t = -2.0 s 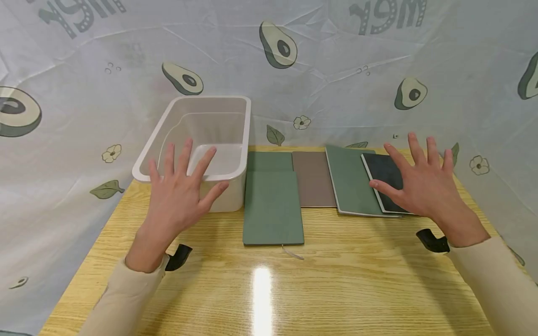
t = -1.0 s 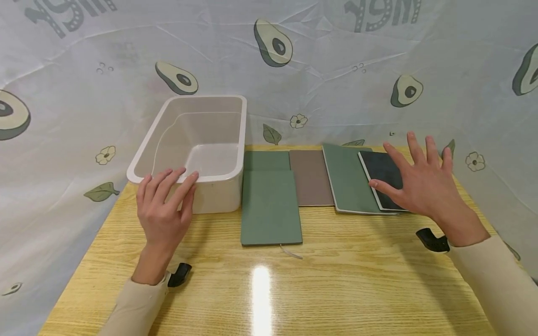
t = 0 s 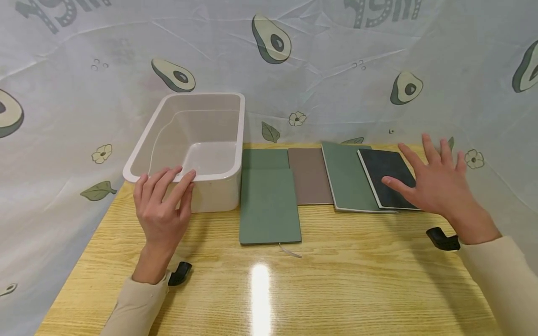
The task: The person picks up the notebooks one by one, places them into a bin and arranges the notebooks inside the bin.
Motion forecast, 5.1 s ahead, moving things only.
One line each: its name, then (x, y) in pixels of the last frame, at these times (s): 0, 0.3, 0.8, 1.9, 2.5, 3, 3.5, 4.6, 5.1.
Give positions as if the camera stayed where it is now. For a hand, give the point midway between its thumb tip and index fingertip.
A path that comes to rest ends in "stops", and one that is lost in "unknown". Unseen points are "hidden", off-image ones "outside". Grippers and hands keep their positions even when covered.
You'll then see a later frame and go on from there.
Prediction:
right hand: (387, 162) (391, 166) (386, 179) (384, 185) (430, 168) (447, 171) (453, 179) (416, 172) (401, 183)

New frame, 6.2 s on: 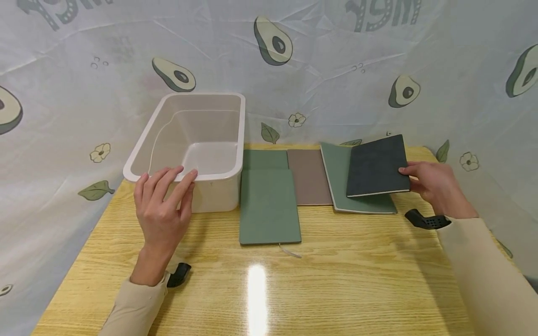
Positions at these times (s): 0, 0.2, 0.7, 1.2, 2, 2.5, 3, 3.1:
black notebook: (377, 168) (376, 168) (366, 151) (351, 132) (342, 115) (323, 105) (288, 95) (279, 95)
right hand: (396, 164) (391, 164) (383, 145) (370, 126) (364, 111) (349, 104) (313, 96) (309, 96)

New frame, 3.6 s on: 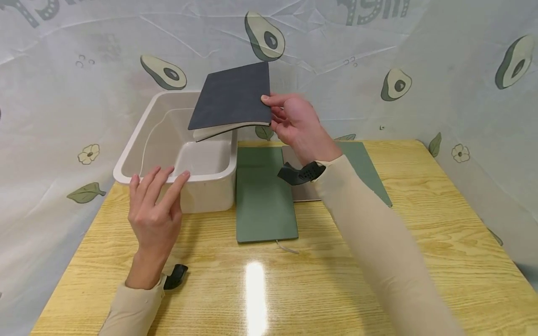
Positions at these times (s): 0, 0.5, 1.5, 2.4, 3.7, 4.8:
black notebook: hidden (197, 109) (189, 117) (191, 143) (215, 161) (215, 164)

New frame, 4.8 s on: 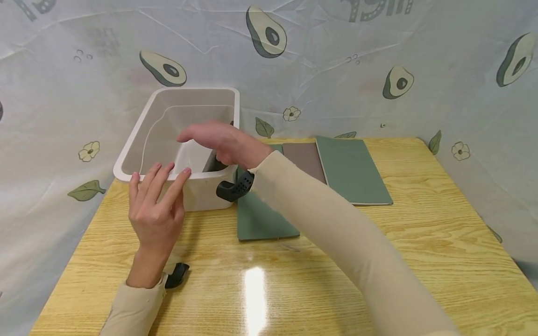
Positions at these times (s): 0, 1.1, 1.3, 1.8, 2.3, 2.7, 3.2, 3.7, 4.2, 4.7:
right hand: (176, 144) (171, 116) (175, 123) (185, 136) unknown

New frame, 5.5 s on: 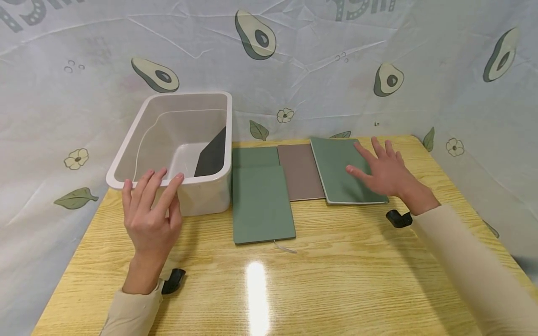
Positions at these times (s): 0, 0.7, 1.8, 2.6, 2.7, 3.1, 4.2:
right hand: (346, 157) (341, 175) (406, 162) (373, 168) (366, 172) (361, 178) (365, 179)

